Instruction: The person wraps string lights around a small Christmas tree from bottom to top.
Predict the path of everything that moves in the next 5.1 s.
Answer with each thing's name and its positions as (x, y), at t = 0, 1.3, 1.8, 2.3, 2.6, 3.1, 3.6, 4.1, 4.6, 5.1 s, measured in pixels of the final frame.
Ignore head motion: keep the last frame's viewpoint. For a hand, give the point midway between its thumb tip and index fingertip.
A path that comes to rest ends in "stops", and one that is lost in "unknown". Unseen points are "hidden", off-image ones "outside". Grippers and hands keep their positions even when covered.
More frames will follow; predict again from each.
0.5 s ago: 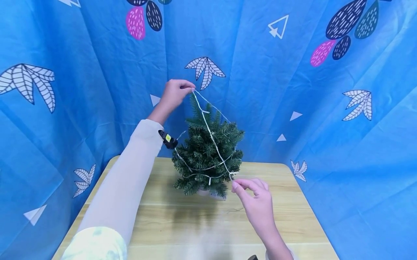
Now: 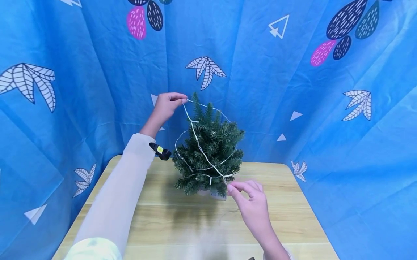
white string lights: (201, 150) (221, 173) (220, 171) (221, 163) (224, 159) (224, 150) (221, 143) (223, 142) (220, 142) (219, 142)
left hand: (184, 98) (208, 168) (207, 173) (204, 166) (209, 166) (215, 160) stops
right hand: (225, 189) (233, 185) (232, 181) (249, 162) (255, 144) (251, 116) (232, 112) (228, 111) (227, 115) (227, 121)

